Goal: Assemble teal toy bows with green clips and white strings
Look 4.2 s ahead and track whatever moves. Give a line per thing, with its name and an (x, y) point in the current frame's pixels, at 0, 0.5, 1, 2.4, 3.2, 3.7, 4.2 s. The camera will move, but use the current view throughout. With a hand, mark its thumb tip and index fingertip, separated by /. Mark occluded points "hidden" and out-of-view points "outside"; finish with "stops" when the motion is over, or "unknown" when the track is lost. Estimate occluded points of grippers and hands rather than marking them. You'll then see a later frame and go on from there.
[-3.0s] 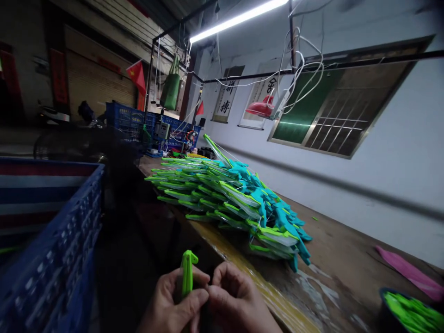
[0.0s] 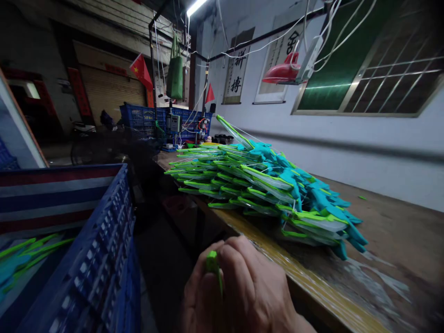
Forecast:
teal toy bow with green tips: (214, 268) (218, 304) (221, 289) (216, 282) (213, 284) stops
white bow string: hidden (234, 262) (236, 286) hidden (240, 284) hidden hidden
left hand: (213, 256)/(223, 250) (225, 276)/(225, 285) (230, 283)/(230, 293) (228, 277)/(227, 290) (230, 277)/(229, 288) (231, 276)/(228, 294) (232, 278)/(230, 296)
right hand: (227, 265)/(218, 273) (242, 233)/(244, 247) (232, 290)/(241, 292) (240, 288)/(229, 289) (243, 291)/(233, 271) (240, 289)/(237, 298) (245, 291)/(242, 306)

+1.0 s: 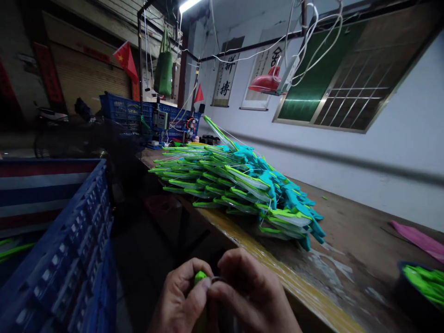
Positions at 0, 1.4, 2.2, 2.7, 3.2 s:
right hand: (212, 282)/(220, 283) (219, 280)/(209, 282) (222, 283)/(213, 265) (219, 281)/(215, 290) (223, 282)/(220, 297)

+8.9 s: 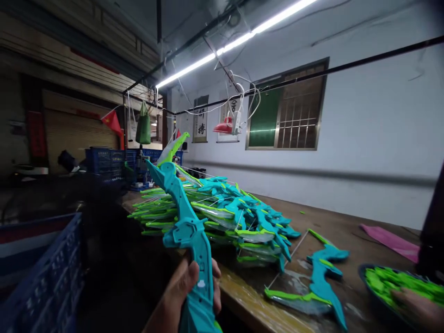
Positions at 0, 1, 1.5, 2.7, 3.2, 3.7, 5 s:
teal toy bow with green tips: (191, 236) (210, 306) (213, 312) (212, 321) outside (224, 325) (215, 259)
small green clip: hidden (234, 312) (216, 330) outside outside outside (215, 252)
left hand: (197, 257)/(218, 271) (211, 321)/(219, 321) (217, 330)/(217, 314) (218, 328)/(220, 313) unknown

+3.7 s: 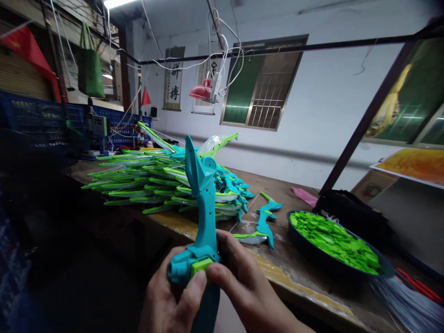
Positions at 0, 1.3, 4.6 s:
teal toy bow with green tips: (199, 262) (191, 215) (183, 259)
small green clip: (201, 267) (191, 209) hidden
left hand: (206, 262)/(201, 260) (194, 203)/(196, 208) (178, 255)/(175, 246)
right hand: (208, 262)/(203, 238) (188, 202)/(192, 211) unknown

